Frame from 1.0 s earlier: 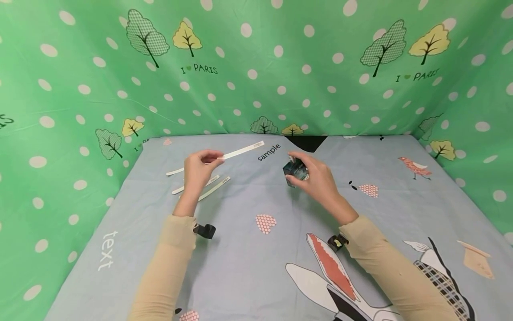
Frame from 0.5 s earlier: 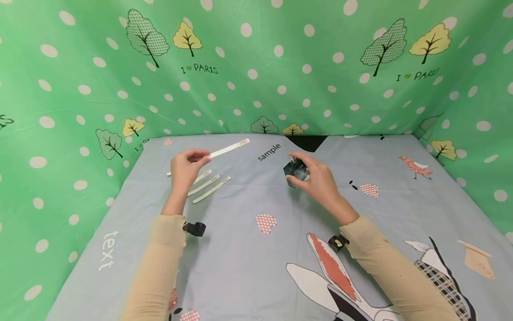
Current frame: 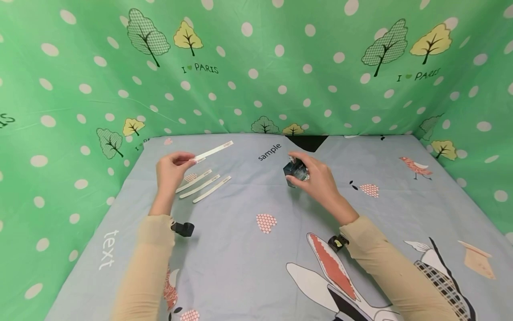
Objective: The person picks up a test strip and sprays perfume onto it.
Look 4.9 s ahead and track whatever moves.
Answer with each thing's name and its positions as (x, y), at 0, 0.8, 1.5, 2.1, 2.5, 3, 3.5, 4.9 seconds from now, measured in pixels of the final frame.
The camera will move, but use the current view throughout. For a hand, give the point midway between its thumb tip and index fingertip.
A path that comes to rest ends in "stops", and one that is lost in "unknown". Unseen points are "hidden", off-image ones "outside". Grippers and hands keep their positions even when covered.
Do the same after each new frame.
white paper test strip: (213, 152) (201, 159) (193, 166) (192, 171) (192, 173) stops
left hand: (190, 157) (177, 166) (170, 173) (169, 178) (169, 180) (168, 180) (163, 181) (166, 185)

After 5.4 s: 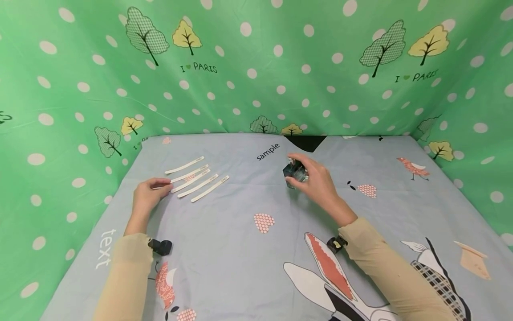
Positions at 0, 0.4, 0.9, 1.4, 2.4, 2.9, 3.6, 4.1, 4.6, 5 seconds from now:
white paper test strip: (192, 182) (192, 182) (192, 182) (192, 182) (191, 181) (188, 175) (193, 170) (198, 167) (205, 165) (209, 166)
left hand: (165, 184) (166, 185) (167, 188) (168, 190) (167, 190) (163, 183) (166, 176) (173, 173) (179, 172) (183, 171)

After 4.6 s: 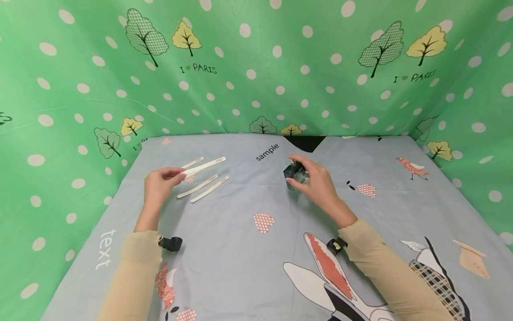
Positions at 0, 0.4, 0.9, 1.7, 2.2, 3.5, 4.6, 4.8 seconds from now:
white paper test strip: (204, 166) (208, 166) (214, 166) (224, 165) (230, 162) (248, 163) (242, 160) (240, 161)
left hand: (178, 172) (183, 172) (188, 172) (198, 170) (205, 167) (223, 166) (218, 165) (215, 164)

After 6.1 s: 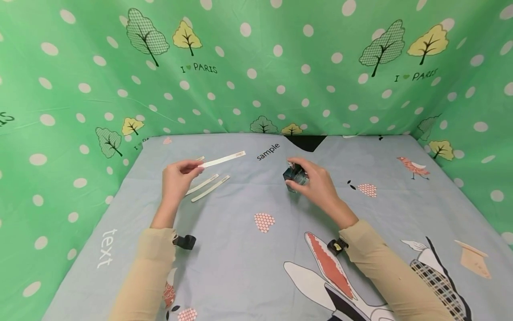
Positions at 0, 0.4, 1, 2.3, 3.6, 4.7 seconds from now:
white paper test strip: (223, 160) (211, 163) (198, 171) (197, 179) stops
white paper test strip: (201, 185) (201, 185) (201, 185) (201, 185) (198, 180) (213, 165)
left hand: (197, 165) (186, 170) (173, 179) (168, 188) (174, 186) (189, 171)

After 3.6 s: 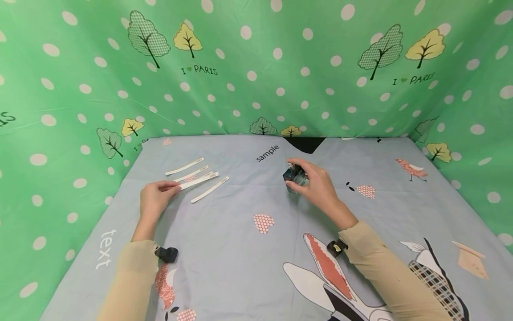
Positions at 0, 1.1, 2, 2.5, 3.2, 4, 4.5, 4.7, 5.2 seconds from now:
white paper test strip: (199, 181) (214, 166) (232, 163) (240, 164) (249, 165) (246, 165) (236, 163) (232, 163) (222, 166)
left hand: (174, 187) (189, 172) (207, 168) (215, 169) (224, 169) (222, 169) (211, 168) (207, 169) (197, 171)

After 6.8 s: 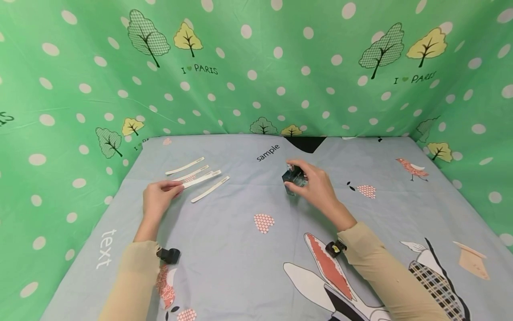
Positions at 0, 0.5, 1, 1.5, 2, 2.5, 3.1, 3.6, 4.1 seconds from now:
white paper test strip: (211, 190) (211, 190) (211, 190) (211, 190) (211, 190) (211, 190) (214, 186) (222, 181) (230, 176)
left hand: (177, 186) (175, 191) (172, 192) (175, 189) (182, 191) (189, 197) (192, 195) (201, 188) (209, 184)

